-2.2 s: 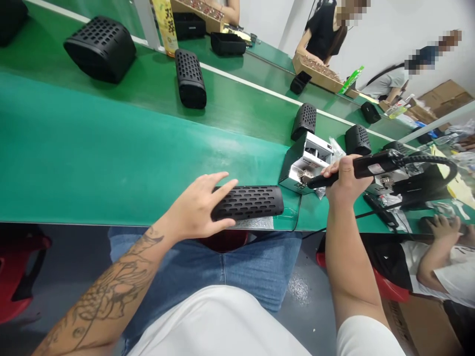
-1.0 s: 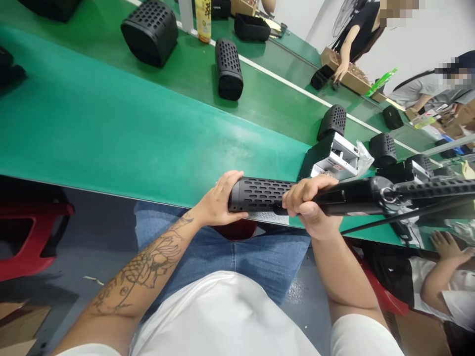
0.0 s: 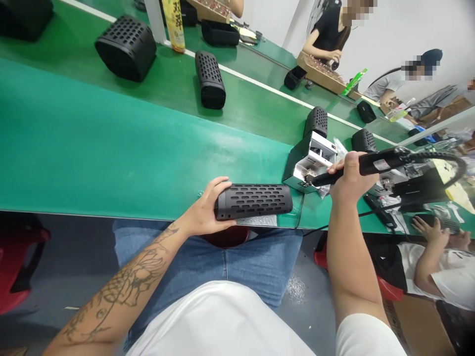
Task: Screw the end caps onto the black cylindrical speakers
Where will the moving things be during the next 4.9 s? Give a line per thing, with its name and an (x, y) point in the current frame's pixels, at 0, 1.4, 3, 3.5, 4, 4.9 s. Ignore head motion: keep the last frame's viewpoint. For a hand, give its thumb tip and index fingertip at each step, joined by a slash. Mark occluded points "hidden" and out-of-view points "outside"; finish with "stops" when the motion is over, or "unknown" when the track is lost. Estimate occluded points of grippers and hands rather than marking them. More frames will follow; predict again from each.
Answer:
black electric screwdriver: (361, 166) (271, 204) hidden (410, 218) (381, 223) (348, 208)
black perforated speaker: (253, 201) (245, 202) (280, 110) stops
black perforated speaker: (210, 79) (210, 79) (228, 81) (246, 165) (256, 205) (253, 202)
left hand: (235, 222)/(232, 184) (240, 223)/(237, 186) (237, 105)/(212, 88) (211, 192)/(205, 153) (223, 223)/(225, 183) (224, 224)/(225, 186)
right hand: (354, 146)/(348, 160) (212, 230)/(240, 213) unknown

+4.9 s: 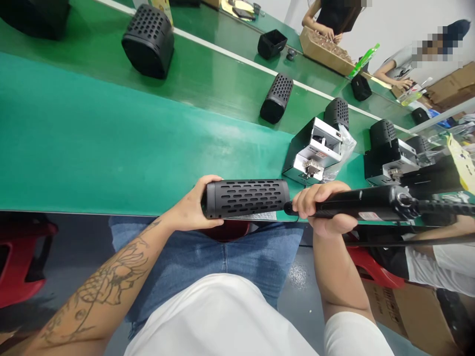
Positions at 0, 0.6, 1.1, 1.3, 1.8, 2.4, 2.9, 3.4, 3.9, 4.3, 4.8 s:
black electric screwdriver: (353, 205) (366, 149) (372, 203) (355, 210) (325, 202) (312, 206) (365, 152) (350, 224) (263, 222) (258, 225) (298, 219)
black perforated speaker: (246, 198) (246, 192) (232, 193) (223, 198) (206, 202) (219, 199) (237, 194) (212, 209) (160, 223) (163, 226) (204, 222)
left hand: (221, 219)/(220, 179) (221, 220)/(220, 181) (223, 219)/(222, 180) (224, 220)/(223, 180) (225, 220)/(224, 181) (225, 220)/(223, 180) (225, 221)/(222, 182) (228, 221)/(226, 181) (233, 222)/(230, 181) (234, 222)/(231, 181) (237, 222)/(218, 187)
right hand: (347, 221)/(315, 202) (378, 132)/(353, 144) (466, 232)/(364, 179) (401, 258)/(319, 193) (324, 232)/(289, 199) (288, 236)/(276, 210) (378, 128)/(353, 146) (422, 280)/(350, 196) (242, 248)/(236, 213) (220, 266)/(229, 222) (273, 254)/(256, 213)

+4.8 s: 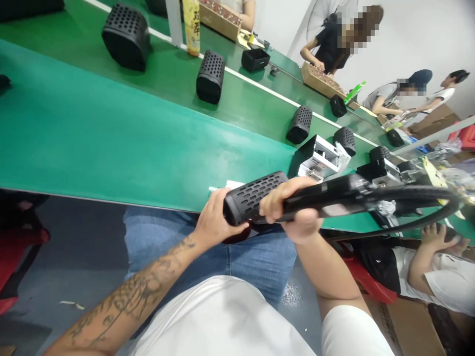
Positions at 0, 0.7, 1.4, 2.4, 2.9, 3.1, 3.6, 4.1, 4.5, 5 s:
black electric screwdriver: (319, 199) (363, 168) (366, 200) (353, 195) (352, 196) (352, 196) (350, 197) (382, 163) (363, 166) (360, 197)
left hand: (246, 223)/(232, 188) (256, 218)/(271, 189) (259, 210)/(269, 181) (261, 209)/(270, 181) (261, 211)/(270, 182) (261, 211)/(270, 182) (262, 210)/(271, 182) (259, 211)/(267, 177) (233, 216)/(233, 173) (238, 218)/(236, 174)
right hand: (305, 219)/(283, 200) (358, 152)/(349, 161) (361, 203)/(339, 192) (335, 202)/(324, 201) (331, 202)/(322, 199) (330, 201)/(323, 202) (325, 204)/(318, 199) (384, 147)/(363, 152) (356, 152)/(348, 160) (376, 227)/(333, 189)

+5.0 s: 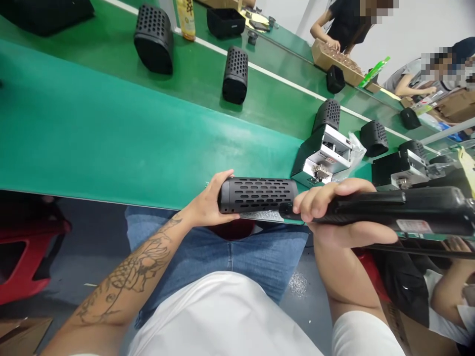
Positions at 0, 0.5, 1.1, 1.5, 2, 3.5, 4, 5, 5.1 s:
black electric screwdriver: (375, 210) (336, 198) (324, 197) (382, 153) (397, 181) (267, 193) (376, 159) stops
black perforated speaker: (258, 195) (254, 195) (255, 194) (259, 194) (259, 194) (249, 199) (282, 112) (307, 105) (307, 105)
black perforated speaker: (235, 75) (235, 75) (235, 75) (235, 75) (235, 75) (235, 75) (235, 75) (266, 67) (264, 83)
left hand: (237, 216)/(233, 171) (238, 218)/(235, 171) (238, 217)/(234, 172) (238, 217)/(232, 173) (239, 219)/(232, 171) (237, 216)/(237, 181) (267, 139)/(250, 113) (254, 97)/(233, 78) (243, 112)/(225, 85)
right hand: (396, 251)/(339, 195) (308, 215)/(301, 203) (285, 223)/(284, 206) (386, 131)/(370, 147) (412, 162)/(382, 163) (226, 236)/(236, 204) (369, 143)/(360, 154) (363, 148)/(358, 159) (365, 148)/(358, 157)

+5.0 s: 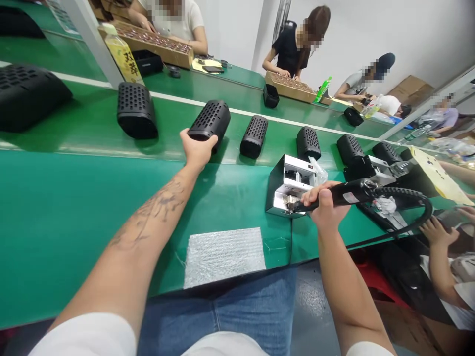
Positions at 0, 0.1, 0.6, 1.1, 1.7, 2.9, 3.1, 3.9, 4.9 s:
black electric screwdriver: (338, 195) (336, 197) (386, 305) (347, 316) (332, 309) (327, 321) (294, 321) (279, 286) (339, 284)
black perforated speaker: (209, 122) (206, 142) (220, 279) (216, 288) (213, 290) (211, 281) (208, 283) (210, 278) (219, 268)
left hand: (213, 140)/(188, 127) (203, 159)/(178, 138) (192, 290)/(202, 239) (194, 289)/(201, 237) (195, 290)/(201, 238) (206, 286)/(197, 229) (207, 286)/(199, 227) (208, 285)/(200, 228) (212, 284)/(202, 229)
right hand: (319, 187)/(321, 191) (320, 187)/(321, 190) (370, 321)/(343, 277) (314, 326)/(310, 300) (289, 324)/(299, 300) outside/(296, 290) outside/(263, 283) (222, 333)/(238, 291) (358, 299)/(324, 252)

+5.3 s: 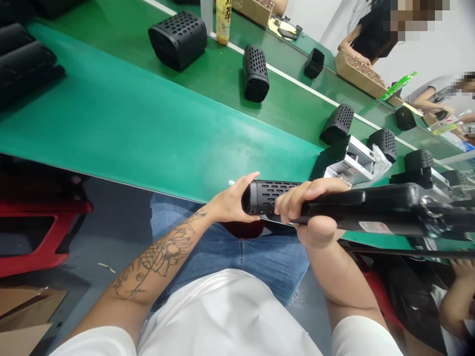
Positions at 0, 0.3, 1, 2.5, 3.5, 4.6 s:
black electric screwdriver: (356, 209) (332, 212) (378, 206) (445, 223) (440, 272) (394, 208)
left hand: (258, 220)/(260, 173) (259, 220)/(261, 172) (262, 225)/(239, 189) (263, 207)/(282, 182) (293, 226)/(304, 233) (267, 206)/(279, 190)
right hand: (312, 226)/(303, 200) (280, 226)/(287, 209) (344, 228)/(319, 198) (426, 220)/(400, 210) outside/(468, 296) (357, 207)/(354, 207)

